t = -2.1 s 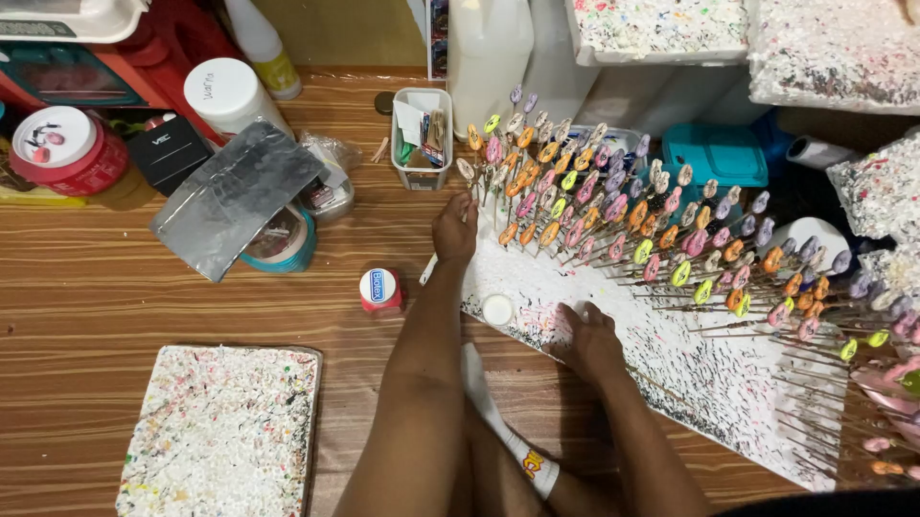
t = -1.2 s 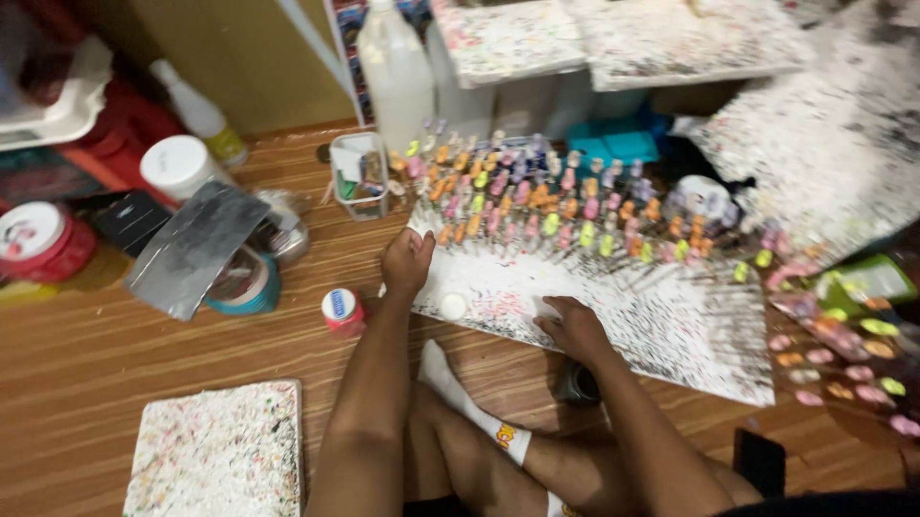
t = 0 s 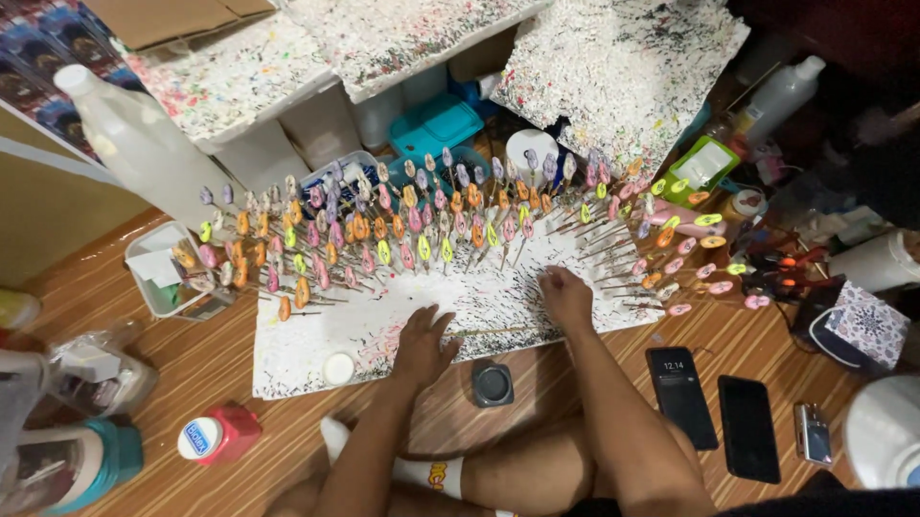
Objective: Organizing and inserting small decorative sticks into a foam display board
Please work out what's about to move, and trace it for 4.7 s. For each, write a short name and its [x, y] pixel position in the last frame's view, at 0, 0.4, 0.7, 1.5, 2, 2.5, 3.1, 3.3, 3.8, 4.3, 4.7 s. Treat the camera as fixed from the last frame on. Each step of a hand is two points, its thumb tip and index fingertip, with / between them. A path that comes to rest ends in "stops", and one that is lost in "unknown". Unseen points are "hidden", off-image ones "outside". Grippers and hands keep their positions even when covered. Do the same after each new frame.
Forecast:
stick with neon yellow slipper charm: [585, 214] [585, 214] [589, 219] [569, 248] [466, 294] [373, 312] [210, 308] [213, 301] [207, 296] [216, 293] [216, 290]
left hand: [459, 345]/[452, 316] [460, 343]/[453, 318] [460, 342]/[452, 317] [459, 338]/[452, 312] [435, 341]/[433, 315] [365, 343]/[367, 329] [238, 327]/[230, 321] [238, 318]/[233, 312] [233, 307]/[229, 304] [241, 305]/[237, 299] [243, 306]/[240, 301]
right hand: [539, 280]/[546, 273] [556, 247]/[570, 236] [568, 233]/[573, 219] [548, 260]/[546, 253] [451, 317]/[445, 309] [398, 344]/[388, 324] [411, 346]/[414, 307] [408, 348]/[410, 305] [411, 356]/[410, 309] stops

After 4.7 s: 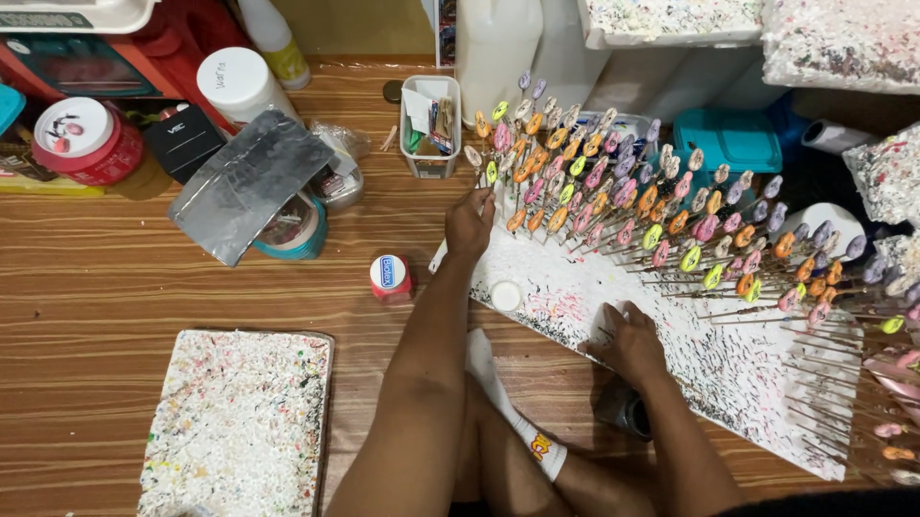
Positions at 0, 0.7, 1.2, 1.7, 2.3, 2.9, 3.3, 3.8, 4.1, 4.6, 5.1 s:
stick with orange slipper charm: [889, 327] [889, 327] [889, 327] [889, 327] [889, 327] [889, 327] [886, 324] [910, 327] outside [896, 386] [747, 365]
left hand: [491, 199]/[491, 193] [490, 201]/[489, 195] [492, 204]/[488, 195] [503, 222]/[485, 233] [632, 346]/[630, 331] [651, 359]/[652, 336] [655, 360]/[653, 337] [653, 359]/[651, 335] [652, 358]/[651, 335] [664, 360]/[669, 341] [658, 363]/[669, 339]
right hand: [585, 349]/[607, 306] [586, 349]/[610, 306] [588, 349]/[608, 306] [646, 344]/[652, 324] [751, 396]/[757, 382] [787, 349]/[796, 344] [809, 328]/[823, 321] [827, 325]/[829, 317] [837, 333]/[838, 327] [796, 368]/[799, 364] [679, 354]/[685, 351]

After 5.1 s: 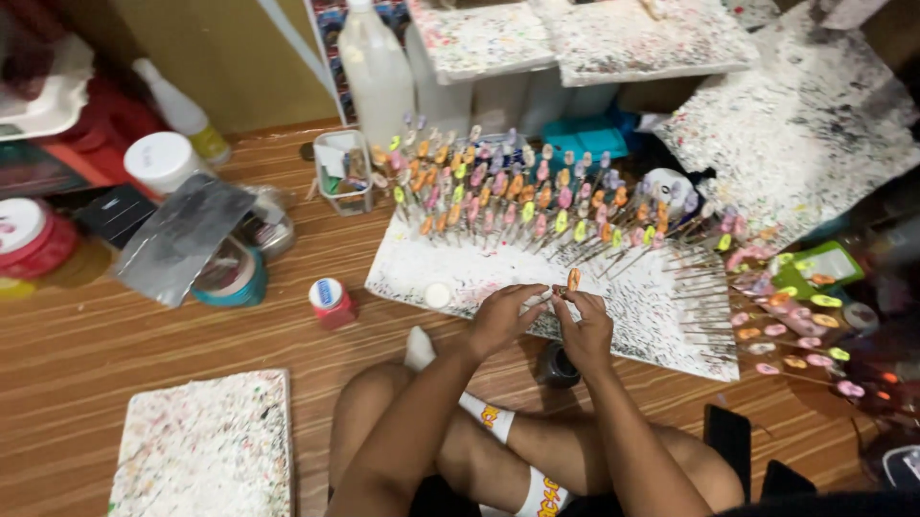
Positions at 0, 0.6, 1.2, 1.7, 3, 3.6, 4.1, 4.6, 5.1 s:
stick with orange slipper charm: [574, 279] [492, 245] [400, 206] [402, 211] [404, 213] [406, 214] [412, 219] stops
left hand: [540, 311]/[544, 290] [472, 277]/[477, 270] [406, 236]/[404, 233] [409, 238]/[409, 237] [412, 241]/[411, 239] [413, 242]/[411, 239] [413, 238]/[415, 239] [472, 279]/[468, 276] [552, 305]/[550, 281]
right hand: [554, 299]/[557, 295] [520, 294]/[525, 277] [537, 324]/[554, 291] [531, 325]/[551, 288] [536, 322]/[551, 289] [536, 324]/[552, 290] [546, 323]/[559, 297] [621, 319]/[626, 304] [667, 296]/[678, 292]

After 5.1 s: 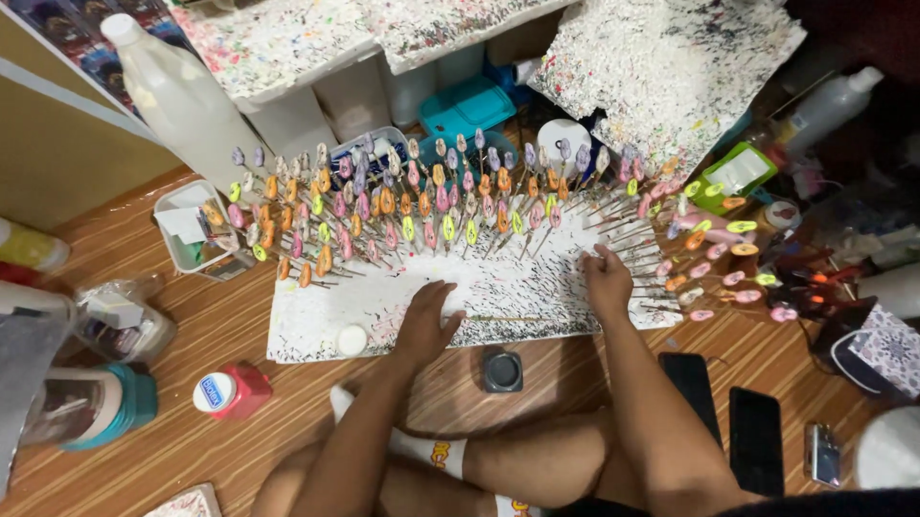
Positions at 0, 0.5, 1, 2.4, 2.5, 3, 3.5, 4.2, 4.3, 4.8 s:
stick with pink slipper charm: [644, 205] [644, 205] [642, 214] [382, 293] [355, 289] [157, 270] [167, 267] [179, 266] [181, 268] [189, 270]
left hand: [462, 313]/[453, 286] [465, 318]/[455, 286] [466, 316]/[453, 284] [373, 322]/[383, 307] [353, 319]/[363, 308] [242, 300]/[239, 291] [242, 282]/[243, 280] [248, 281]/[249, 279] [251, 283]/[251, 279] [254, 285]/[257, 281]
right hand: [580, 259]/[590, 250] [604, 225]/[609, 217] [609, 225]/[601, 217] [372, 315]/[377, 313] [365, 316]/[371, 297] [414, 349]/[420, 299] [418, 330]/[416, 296] [416, 335]/[408, 294] stops

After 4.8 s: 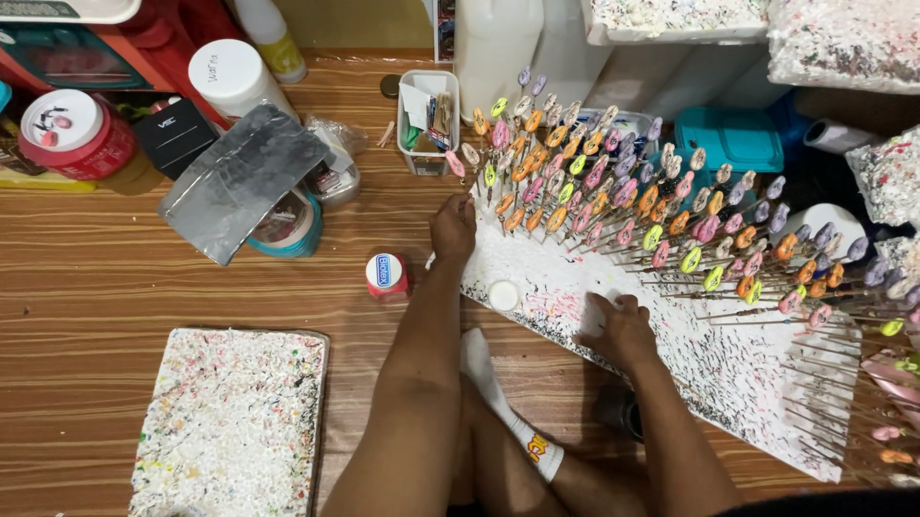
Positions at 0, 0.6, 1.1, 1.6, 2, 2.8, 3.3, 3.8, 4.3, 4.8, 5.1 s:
stick with pink slipper charm: [456, 164] [456, 157] [460, 152] [481, 160] stops
stick with orange slipper charm: [847, 301] [847, 301] [847, 301] [847, 301] [847, 301] [847, 301] [847, 301] [840, 300] [841, 306] [884, 326] [899, 361]
left hand: [468, 202]/[471, 199] [472, 200]/[470, 197] [475, 204]/[471, 194] [503, 240]/[499, 240] [602, 313]/[606, 299] [634, 361]/[640, 331] stops
right hand: [580, 339]/[593, 296] [580, 336]/[592, 293] [610, 330]/[619, 305] [701, 372]/[709, 353] [746, 398]/[753, 382] [788, 358]/[794, 351] [781, 329]/[794, 321] [782, 317]/[791, 306] [794, 321]/[798, 309] [822, 328]/[822, 320] [828, 362]/[831, 356]

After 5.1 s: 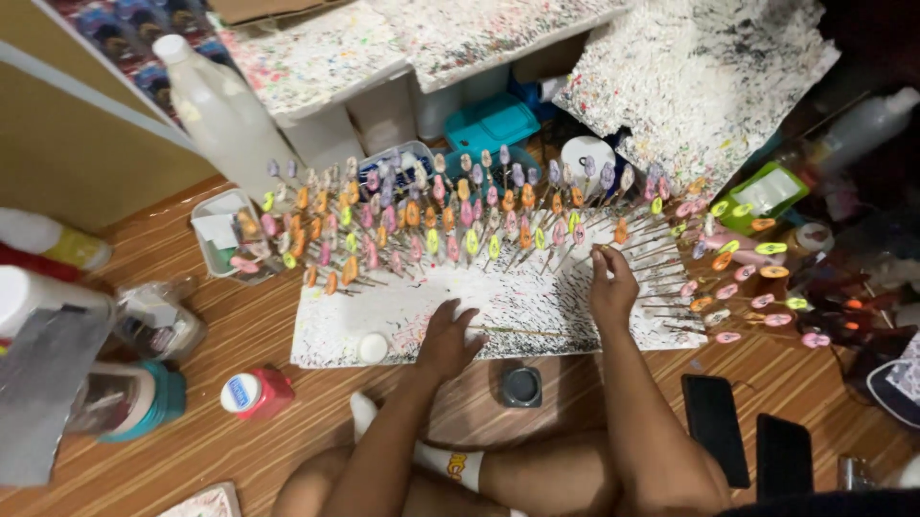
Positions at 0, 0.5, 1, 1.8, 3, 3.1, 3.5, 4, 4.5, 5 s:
stick with orange slipper charm: [621, 230] [564, 265] [497, 299] [497, 275] [242, 280] [234, 279] [241, 269] [262, 271] [272, 272] [274, 274]
left hand: [485, 342]/[476, 311] [486, 341]/[482, 315] [482, 335]/[484, 322] [485, 341]/[487, 330] [288, 310]/[284, 306] [281, 306]/[278, 301] [278, 294]/[275, 289] [290, 290]/[291, 287] [296, 292]/[296, 290] [301, 293]/[302, 292]
right hand: [597, 255]/[596, 248] [547, 293]/[544, 284] [491, 327]/[488, 319] [495, 316]/[491, 302] [426, 344]/[421, 312] [420, 347]/[413, 310] [420, 340]/[416, 303] [415, 345]/[410, 307] stops

